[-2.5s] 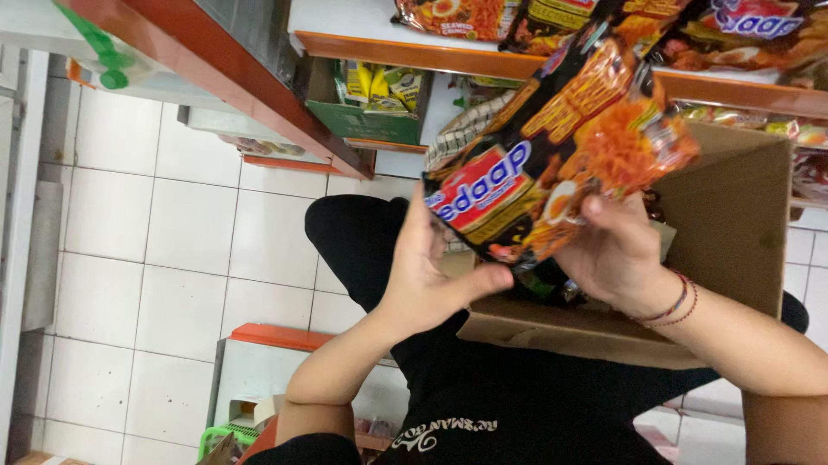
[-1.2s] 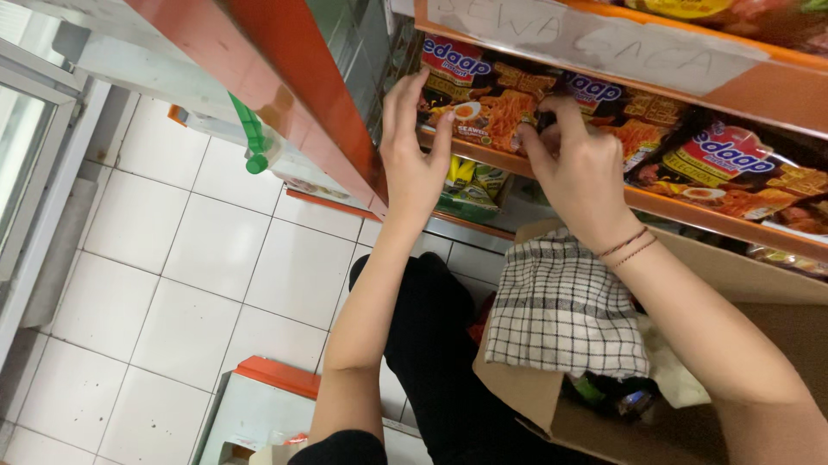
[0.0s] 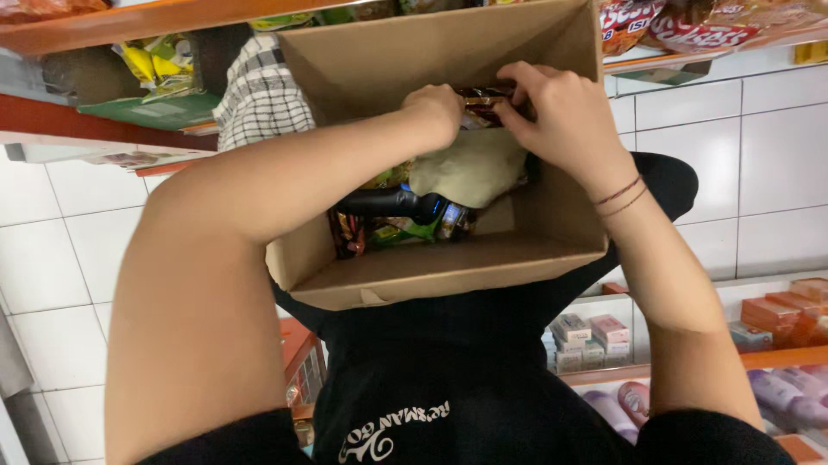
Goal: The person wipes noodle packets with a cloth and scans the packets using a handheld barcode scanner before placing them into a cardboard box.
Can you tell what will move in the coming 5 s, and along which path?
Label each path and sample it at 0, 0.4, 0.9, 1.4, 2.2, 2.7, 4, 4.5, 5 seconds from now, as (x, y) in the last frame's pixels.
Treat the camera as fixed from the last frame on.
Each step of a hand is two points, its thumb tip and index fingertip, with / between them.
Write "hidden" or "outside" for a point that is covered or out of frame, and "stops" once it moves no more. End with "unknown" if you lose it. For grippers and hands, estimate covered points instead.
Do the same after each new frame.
black and orange noodle packet: (481, 106) (483, 110) (494, 111) (505, 61) (487, 147) (514, 46) outside outside hidden
left hand: (439, 127)/(446, 118) (447, 110)/(449, 107) (476, 94)/(473, 95) (441, 98)/(418, 111) (433, 206)/outside (429, 140)/outside outside outside (464, 26)/outside
right hand: (499, 106)/(505, 79) (502, 105)/(507, 76) (508, 95)/(511, 70) (591, 62)/(575, 52) (708, 169)/(540, 113) (575, 100)/(592, 18) outside outside (574, 9)/outside

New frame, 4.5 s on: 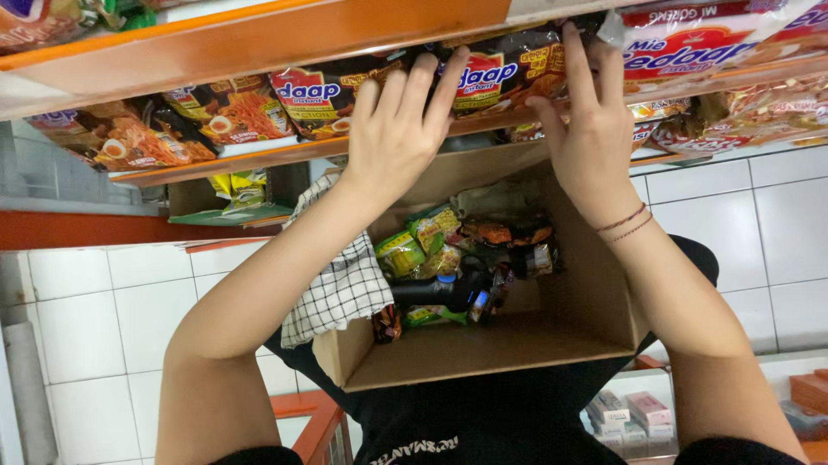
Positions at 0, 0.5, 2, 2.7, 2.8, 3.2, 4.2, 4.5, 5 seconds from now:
black and orange noodle packet: (505, 75) hidden hidden hidden hidden hidden hidden hidden (492, 138)
black and orange noodle packet: (507, 232) (507, 232) (507, 232) (507, 232) (507, 232) (507, 232) (539, 269) (537, 267) (528, 266)
pale green cloth: (498, 201) (498, 201) (506, 197) (528, 236) (508, 259) (421, 250) (417, 253) (409, 250) (401, 260)
left hand: (433, 102)/(456, 45) (462, 168)/(479, 127) (474, 219)/(471, 218) (493, 262)/(511, 216) (514, 312)/(489, 213) (404, 269)/(408, 235) (464, 327)/(425, 237) (467, 308)/(440, 240) (448, 309)/(436, 248)
right hand: (532, 95)/(571, 32) (551, 148)/(583, 133) (600, 218)/(604, 197) (533, 253)/(517, 225) (515, 259)/(495, 249) (491, 227)/(487, 194) (592, 266)/(600, 231) (631, 297)/(595, 236) (658, 277)/(620, 211)

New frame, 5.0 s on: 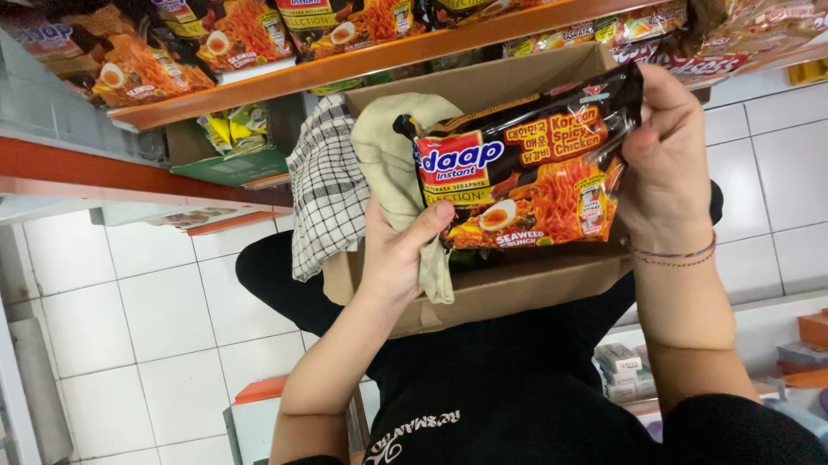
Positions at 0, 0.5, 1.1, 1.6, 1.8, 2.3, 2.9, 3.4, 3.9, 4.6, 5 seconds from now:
black and orange noodle packet: (524, 165) (543, 142) (486, 118) (601, 126) (572, 123) (549, 138) (541, 198) (552, 199) (640, 133) (612, 142) (556, 154)
pale green cloth: (395, 161) (340, 171) (513, 207) (433, 229) (375, 237) (477, 247) (437, 146) (491, 132) (475, 161) (421, 200) (417, 209)
black and white checkered cloth: (326, 185) (326, 185) (326, 185) (326, 185) (326, 185) (326, 185) (326, 185) (326, 185) (326, 185) (326, 185) (332, 164)
left hand: (447, 206)/(430, 153) (389, 206)/(336, 154) (529, 211)/(562, 164) (475, 257)/(489, 221) (424, 244)/(405, 166) (482, 286)/(510, 271) (517, 209)/(505, 141) (529, 207)/(535, 144) (453, 202)/(488, 171) (475, 230)/(464, 200) (356, 225)/(336, 139)
right hand: (658, 131)/(615, 88) (625, 167)/(601, 109) (583, 174)/(541, 138) (752, 124)/(675, 80) (707, 125)/(629, 82) (610, 143)/(543, 118) (566, 187)/(541, 153) (582, 159)/(543, 133) (748, 126)/(686, 96) (707, 139)/(664, 107) (642, 145)/(593, 118)

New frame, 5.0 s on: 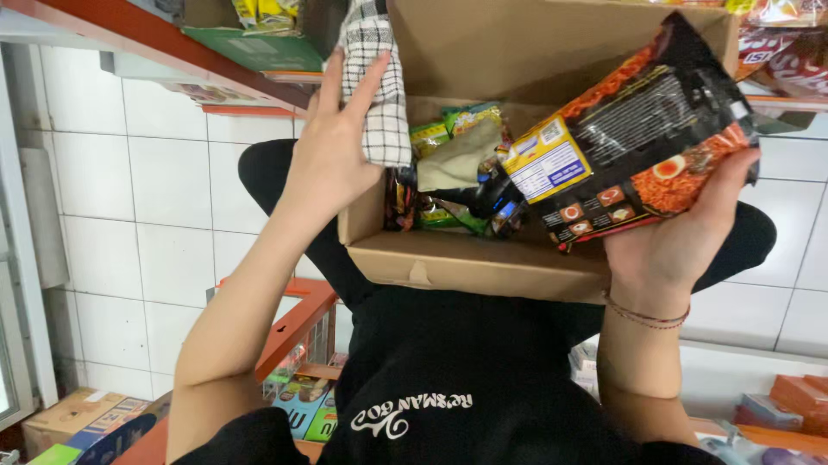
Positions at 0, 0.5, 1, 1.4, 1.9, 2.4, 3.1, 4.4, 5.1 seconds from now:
black and orange noodle packet: (634, 142) (553, 223) (618, 162) (669, 95) (632, 110) (636, 174) (509, 47) (606, 107) (608, 128)
black and white checkered cloth: (375, 84) (468, 125) (494, 139) (421, 136) (459, 167) (506, 150) (491, 156) (381, 69) (371, 105)
left hand: (384, 163)/(387, 55) (534, 241)/(553, 150) (518, 224)/(544, 169) (451, 216)/(440, 128) (510, 222)/(492, 183) (524, 223)/(566, 207) (550, 220)/(598, 203) (444, 130)/(424, 69) (465, 141)/(478, 78)
right hand: (752, 159)/(702, 109) (568, 218)/(521, 179) (657, 138)/(584, 90) outside/(778, 47) (626, 134)/(627, 49) (624, 156)/(546, 129) (640, 105)/(575, 50) (745, 117)/(678, 43) (690, 179)/(677, 73)

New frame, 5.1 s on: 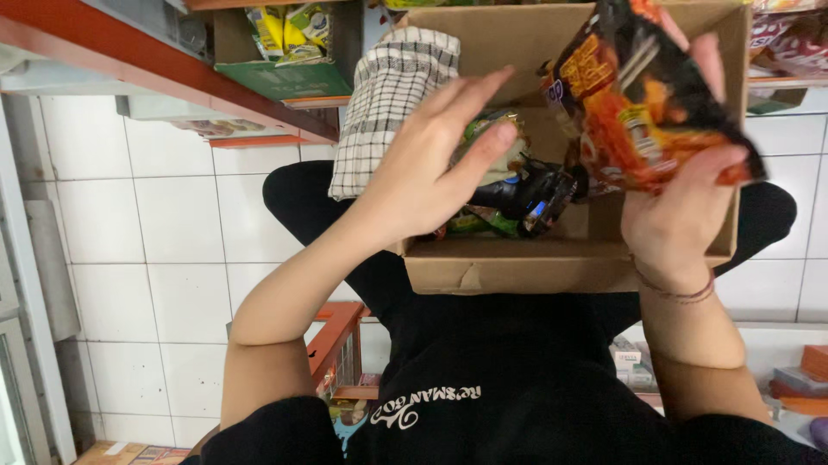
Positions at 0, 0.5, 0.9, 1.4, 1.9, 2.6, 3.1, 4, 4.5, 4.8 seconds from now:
black and orange noodle packet: (640, 110) (623, 152) (756, 136) (738, 126) (749, 110) outside (765, 87) (724, 92) (716, 96) (738, 78)
black handheld barcode scanner: (517, 194) (517, 194) (517, 194) (515, 190) (598, 150) (673, 90) (603, 129) (556, 134) (552, 102) (597, 176)
left hand: (501, 134)/(503, 79) (517, 94)/(567, 109) (615, 98)/(597, 92) (483, 182)/(483, 165) (579, 199)/(549, 175) (693, 165)/(677, 129) (622, 189)/(600, 152) (610, 178)/(602, 159) (608, 169)/(598, 143) (585, 235)/(580, 179)
right hand: (723, 147)/(701, 56) (731, 202)/outside (785, 177)/(784, 127) (781, 158)/(769, 129) (807, 142)/(772, 110) (818, 152)/(774, 104) (729, 157)/(701, 108) (691, 128)/(720, 77) (677, 115)/(701, 82) (712, 103)/(775, 42)

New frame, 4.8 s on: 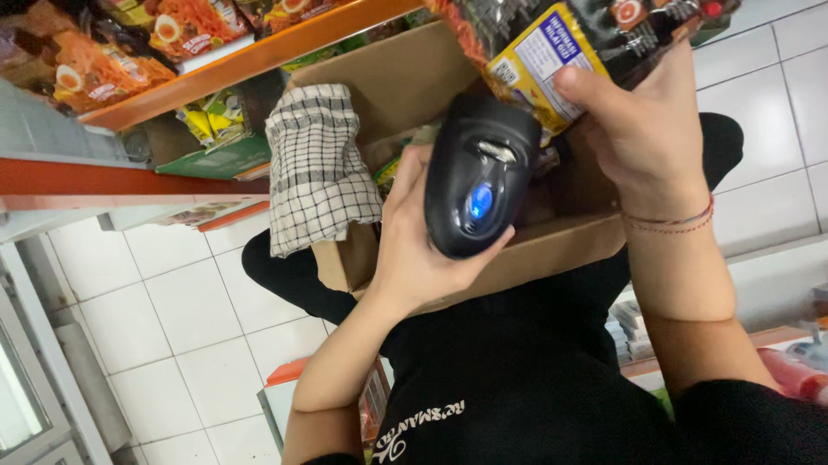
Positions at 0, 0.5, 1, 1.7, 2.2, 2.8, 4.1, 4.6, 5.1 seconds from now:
black and orange noodle packet: (582, 45) (568, 58) (554, 33) (447, 91) outside outside hidden hidden hidden
dark noodle packet: (537, 135) (537, 135) (537, 135) (537, 135) (537, 135) (537, 135) (537, 135) (537, 135) (521, 167)
black handheld barcode scanner: (479, 178) (515, 226) (496, 213) (346, 217) (100, 107) (130, 68) (268, 94) (424, 115) (423, 124)
left hand: (497, 233)/(468, 184) (497, 267)/(484, 211) (511, 256)/(495, 162) (381, 279)/(340, 147) (189, 148)/(76, 73) (206, 105)/(137, 33) (338, 147)/(329, 137) (452, 165)/(441, 169) (447, 173)/(437, 177)
right hand: (565, 76)/(605, 1) (566, 76)/(599, 2) (537, 112)/(593, 17) (474, 122)/(479, 7) (225, 29)/outside outside (384, 69)/(375, 32) (484, 167)/(465, 157) (517, 165)/(499, 154)

